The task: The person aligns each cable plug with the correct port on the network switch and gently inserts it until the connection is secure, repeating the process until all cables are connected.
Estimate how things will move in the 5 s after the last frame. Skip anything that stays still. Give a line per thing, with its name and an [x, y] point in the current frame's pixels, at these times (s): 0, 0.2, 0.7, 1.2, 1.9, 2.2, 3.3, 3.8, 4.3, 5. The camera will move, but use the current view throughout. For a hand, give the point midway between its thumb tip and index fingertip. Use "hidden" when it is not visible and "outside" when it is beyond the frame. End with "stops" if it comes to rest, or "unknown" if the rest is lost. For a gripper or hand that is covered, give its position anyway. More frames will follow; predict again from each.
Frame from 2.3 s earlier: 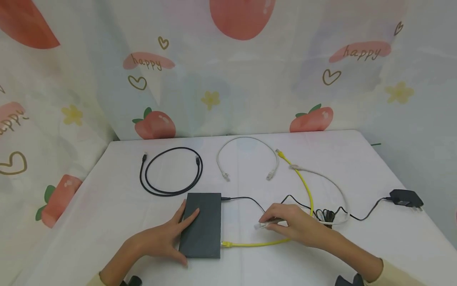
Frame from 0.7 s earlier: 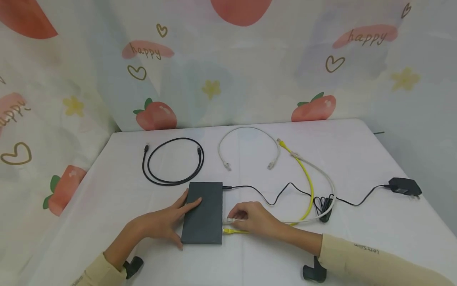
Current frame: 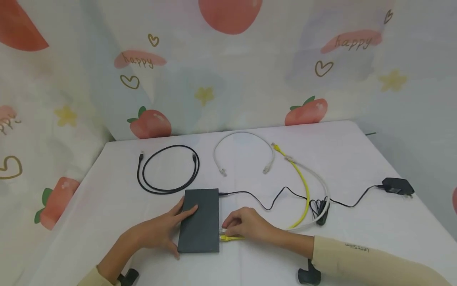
gray ethernet cable: [321, 215] [320, 216] [320, 217] [318, 216] [311, 217] stops
gray ethernet cable: [243, 132] [243, 132] [243, 132] [243, 132] [243, 132] [243, 132] [245, 136] [258, 143] [330, 131] [316, 167]
right hand: [232, 231] [232, 231] [231, 230] [230, 232] [259, 186] [276, 164] [278, 136] [316, 101] [402, 88] [301, 178]

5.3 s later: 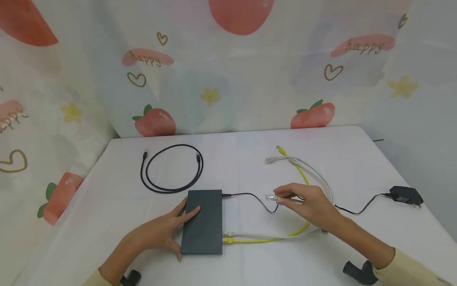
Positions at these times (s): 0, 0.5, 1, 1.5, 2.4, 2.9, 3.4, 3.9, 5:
gray ethernet cable: [328, 195] [320, 206] [318, 208] [314, 211] [312, 208] [309, 206] [309, 210] [300, 195] [300, 195]
right hand: [285, 199] [256, 221] [245, 223] [239, 223] [236, 224] [234, 224] [235, 223] [239, 212] [227, 179]

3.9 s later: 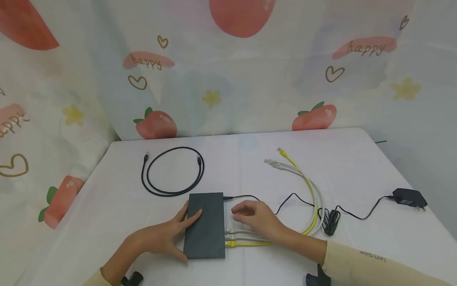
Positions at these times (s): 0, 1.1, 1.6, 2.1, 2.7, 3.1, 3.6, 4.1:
right hand: [241, 215] [228, 182] [222, 164] [214, 155] [205, 152] [203, 158] [203, 156] [203, 143]

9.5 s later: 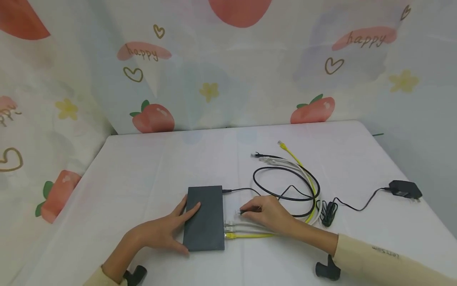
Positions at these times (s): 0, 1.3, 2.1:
right hand: [250, 212] [236, 218] [235, 217]

